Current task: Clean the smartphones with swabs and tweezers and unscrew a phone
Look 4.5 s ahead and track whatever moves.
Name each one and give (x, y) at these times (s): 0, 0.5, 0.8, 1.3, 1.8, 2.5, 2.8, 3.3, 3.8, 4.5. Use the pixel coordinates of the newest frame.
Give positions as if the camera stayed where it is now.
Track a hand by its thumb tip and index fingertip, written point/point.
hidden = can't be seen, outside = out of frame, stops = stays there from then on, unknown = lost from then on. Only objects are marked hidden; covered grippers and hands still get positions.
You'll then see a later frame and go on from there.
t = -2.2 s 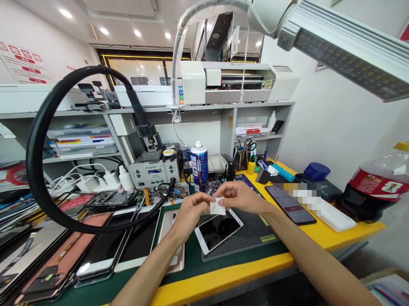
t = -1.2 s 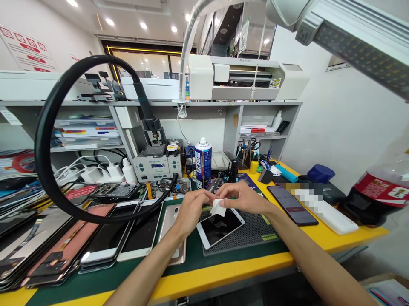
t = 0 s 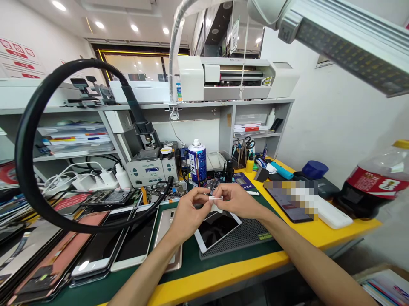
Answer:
small white cleaning wipe: (215, 203) (215, 198) (214, 200) (213, 200) (213, 196) stops
right hand: (213, 201)/(218, 204) (213, 202)/(210, 191) (215, 197)/(215, 197) (217, 198)/(218, 201) (213, 195)/(214, 199) (213, 195)/(210, 200) (212, 196)/(212, 202) (213, 195)/(212, 197) stops

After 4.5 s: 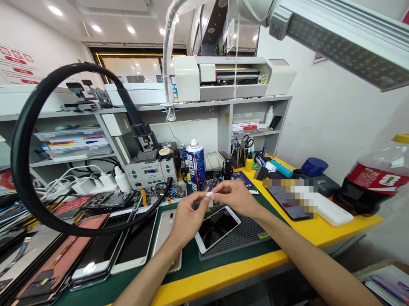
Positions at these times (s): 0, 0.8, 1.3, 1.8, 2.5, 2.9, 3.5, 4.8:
small white cleaning wipe: (210, 197) (210, 199) (210, 197) (211, 202) (211, 197) (210, 196) (213, 191) (219, 191)
white smartphone with black screen: (217, 229) (217, 229) (217, 229) (217, 229) (217, 229) (217, 229) (217, 229) (220, 214)
left hand: (209, 196)/(214, 195) (211, 201)/(217, 197) (211, 199)/(215, 201) (214, 200)/(215, 209) (216, 201)/(215, 212) (212, 199)/(211, 209) (214, 208)/(213, 204) (218, 225)/(222, 193)
right hand: (210, 197)/(212, 196) (210, 197)/(214, 197) (211, 199)/(214, 198) (210, 197)/(207, 198) (210, 194)/(212, 204) (212, 194)/(210, 201) (217, 188)/(214, 194) (230, 199)/(218, 194)

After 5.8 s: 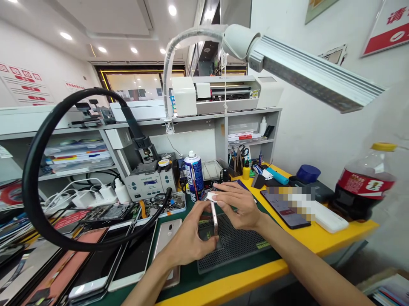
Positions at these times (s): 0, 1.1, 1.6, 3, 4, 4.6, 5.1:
white smartphone with black screen: (215, 222) (215, 221) (215, 220) (213, 230) (210, 228) (203, 220) (201, 215)
left hand: (214, 238)/(219, 206) (214, 236)/(220, 206) (214, 235)/(219, 208) (217, 228)/(216, 218) (215, 222)/(216, 218) (206, 209)/(208, 212) (201, 206)/(208, 207)

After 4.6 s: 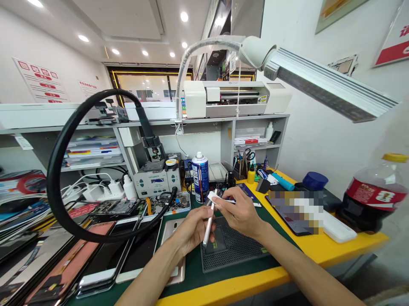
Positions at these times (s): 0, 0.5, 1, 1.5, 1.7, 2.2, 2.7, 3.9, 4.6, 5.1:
small white cleaning wipe: (213, 197) (215, 193) (212, 198) (205, 211) (203, 216) (203, 224) (193, 225) (217, 187) (204, 207) (207, 199)
white smartphone with black screen: (210, 219) (208, 214) (206, 213) (204, 212) (203, 209) (201, 211) (201, 208) (211, 217) (205, 213) (205, 214)
left hand: (212, 209)/(215, 212) (208, 206)/(215, 207) (206, 208)/(209, 206) (202, 209)/(204, 205) (200, 204)/(203, 204) (189, 194)/(207, 198) (184, 192)/(204, 195) (208, 199)/(219, 197) (193, 194)/(210, 194) (194, 196)/(210, 196)
right hand: (221, 205)/(214, 198) (222, 203)/(214, 194) (218, 209)/(210, 200) (212, 223)/(203, 213) (212, 226)/(202, 218) (211, 236)/(202, 230) (205, 236)/(194, 232) (223, 198)/(215, 190) (210, 221)/(202, 213) (211, 211)/(203, 202)

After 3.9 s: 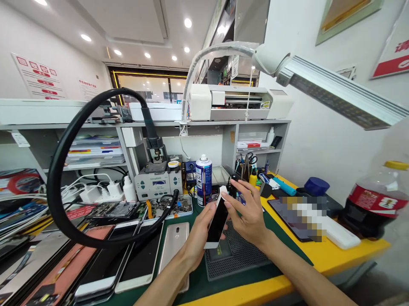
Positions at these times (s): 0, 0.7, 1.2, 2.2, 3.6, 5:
small white cleaning wipe: (223, 190) (210, 211) (213, 202) (211, 205) (209, 219) (209, 212)
white smartphone with black screen: (217, 221) (211, 217) (211, 218) (209, 219) (208, 214) (209, 218)
left hand: (215, 203)/(225, 201) (199, 198)/(215, 198) (200, 199)/(215, 200) (205, 201)/(214, 201) (205, 200)/(210, 207) (208, 202)/(212, 212)
right hand: (230, 202)/(222, 194) (216, 226)/(209, 217) (217, 215)/(209, 206) (215, 219)/(207, 209) (218, 232)/(208, 225) (217, 224)/(207, 215)

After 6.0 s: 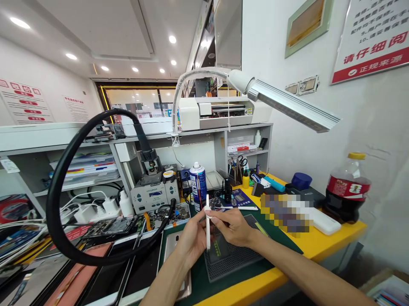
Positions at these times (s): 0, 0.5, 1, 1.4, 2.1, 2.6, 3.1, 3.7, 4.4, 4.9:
small white cleaning wipe: (208, 210) (213, 199) (216, 203) (218, 202) (217, 202) (219, 193) (215, 197) (210, 204) (204, 223) (202, 235)
white smartphone with black screen: (208, 223) (212, 231) (216, 233) (218, 233) (220, 232) (210, 223) (207, 228) (204, 229) (202, 225) (203, 224)
left hand: (207, 208)/(211, 214) (216, 212)/(218, 212) (222, 218)/(220, 208) (224, 225)/(222, 207) (226, 227)/(225, 206) (206, 205)/(219, 210) (208, 210)/(215, 219) (207, 211)/(211, 221) (204, 211)/(205, 219) (204, 212)/(206, 221)
right hand: (215, 221)/(205, 213) (220, 209)/(212, 200) (223, 205)/(214, 200) (223, 205)/(213, 202) (223, 201)/(214, 199) (224, 194)/(215, 193) (220, 202)/(213, 193) (216, 215)/(207, 205) (212, 239)/(201, 224) (212, 247)/(199, 238)

